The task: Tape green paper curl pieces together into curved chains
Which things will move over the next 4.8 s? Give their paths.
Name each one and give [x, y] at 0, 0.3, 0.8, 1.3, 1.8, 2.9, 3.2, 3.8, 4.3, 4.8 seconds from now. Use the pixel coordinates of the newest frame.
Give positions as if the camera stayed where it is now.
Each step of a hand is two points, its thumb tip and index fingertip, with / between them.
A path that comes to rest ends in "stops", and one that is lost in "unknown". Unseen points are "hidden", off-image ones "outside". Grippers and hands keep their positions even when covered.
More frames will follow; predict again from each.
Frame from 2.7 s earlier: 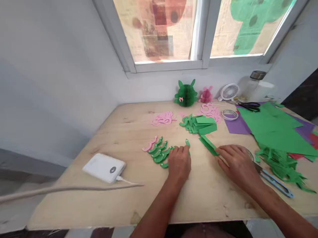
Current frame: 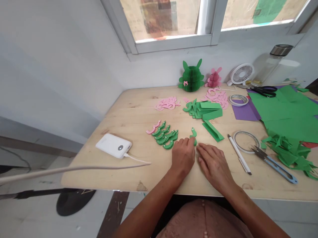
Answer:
green paper curl piece: [194, 136] [194, 140] [196, 144] [193, 146] [195, 145] stops
blue-handled thread snips: [274, 165] [274, 165] [274, 165] [274, 165] [274, 165] [270, 160] [266, 158] [278, 159] [285, 156] [285, 155]
left hand: [192, 146]/[194, 141] [190, 148]/[194, 142] [188, 150]/[192, 142] [182, 150]/[185, 141] [187, 152]/[191, 142] [196, 155]/[196, 147] [197, 154]/[197, 148] [242, 155]/[240, 157] [261, 153]/[258, 153] [260, 151]/[259, 151]
right hand: [201, 158]/[196, 148] [200, 160]/[195, 149] [199, 160]/[196, 152] [199, 161]/[195, 154] [199, 160]/[194, 153] [268, 164]/[269, 152] [266, 163]/[266, 153] [273, 160]/[277, 151] [280, 160]/[285, 151] [282, 161]/[284, 152]

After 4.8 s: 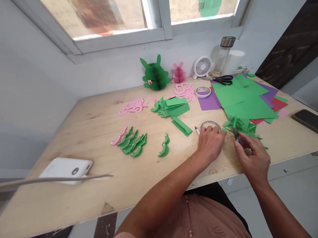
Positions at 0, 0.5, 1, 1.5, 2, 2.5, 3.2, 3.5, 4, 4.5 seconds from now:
blue-handled thread snips: [237, 136] [233, 137] [224, 134] stops
left hand: [222, 136]/[222, 137] [215, 132]/[219, 133] [212, 128]/[215, 128] stops
right hand: [236, 142]/[238, 133] [233, 144]/[233, 134] [225, 141]/[224, 132] stops

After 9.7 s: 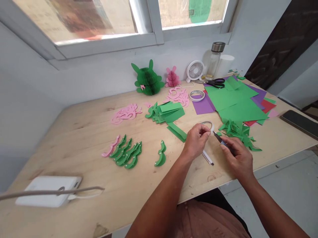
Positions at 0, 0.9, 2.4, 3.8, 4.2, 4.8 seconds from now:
blue-handled thread snips: [223, 142] [225, 142] [179, 188] [175, 189] [173, 187] [172, 186]
thin roll of white tape: [206, 126] [203, 129] [202, 132] stops
small snippet of white tape: hidden hidden [169, 178] [165, 182] [164, 180] [162, 181]
left hand: [208, 133]/[210, 134] [209, 135]/[213, 133] [161, 186]/[163, 177] [164, 184]/[163, 186] [163, 183]/[162, 184] [161, 182]/[161, 183]
right hand: [222, 146]/[220, 139] [223, 146]/[223, 135] [188, 193]/[176, 183] [185, 193]/[174, 184] [184, 190]/[174, 181] [182, 190]/[173, 181]

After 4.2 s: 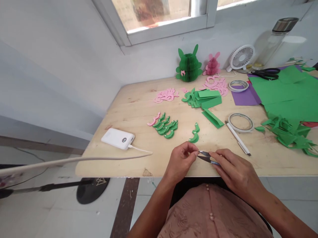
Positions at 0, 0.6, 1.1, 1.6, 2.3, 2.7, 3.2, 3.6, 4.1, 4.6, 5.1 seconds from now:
blue-handled thread snips: [209, 158] [207, 158] [209, 158] [235, 148] [247, 142] [250, 144] stops
small snippet of white tape: [200, 151] [198, 151] [197, 151] [198, 152] [201, 151] [203, 150] [201, 150] [201, 150] [204, 153] [210, 148] [214, 125]
left hand: [200, 152]/[198, 154] [198, 152]/[196, 153] [196, 151]/[197, 154] [199, 148]/[197, 147] [201, 148]/[200, 146] [204, 151]/[203, 152] [201, 150]/[200, 154] [201, 150]/[201, 154] [199, 151]/[200, 147] [196, 141]/[195, 129] [191, 141]/[194, 134]
right hand: [218, 164]/[210, 154] [216, 163]/[208, 154] [215, 164]/[207, 155] [239, 154]/[235, 141] [248, 146]/[245, 138] [209, 150]/[206, 151] [205, 151]/[202, 154] [205, 152]/[204, 155] [208, 154]/[205, 158] [213, 149]/[211, 152] [208, 138]/[213, 127]

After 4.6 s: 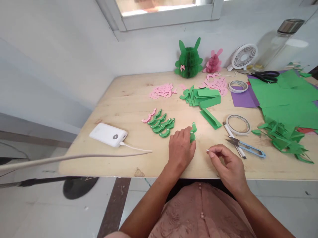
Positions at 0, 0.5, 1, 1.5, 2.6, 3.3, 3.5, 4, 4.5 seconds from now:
green paper curl piece: [193, 132] [193, 138] [194, 142] [196, 140] [192, 141] stops
small snippet of white tape: [208, 151] [213, 126] [215, 120] [213, 121] [207, 128] [196, 137] stops
left hand: [192, 142]/[192, 130] [187, 142]/[192, 135] [190, 151]/[192, 142] [191, 145]/[196, 133] [196, 139]/[196, 138] stops
right hand: [211, 152]/[208, 155] [206, 140]/[212, 128] [201, 137]/[214, 121] [201, 141]/[213, 122] [202, 143]/[206, 128] [198, 140]/[196, 140] stops

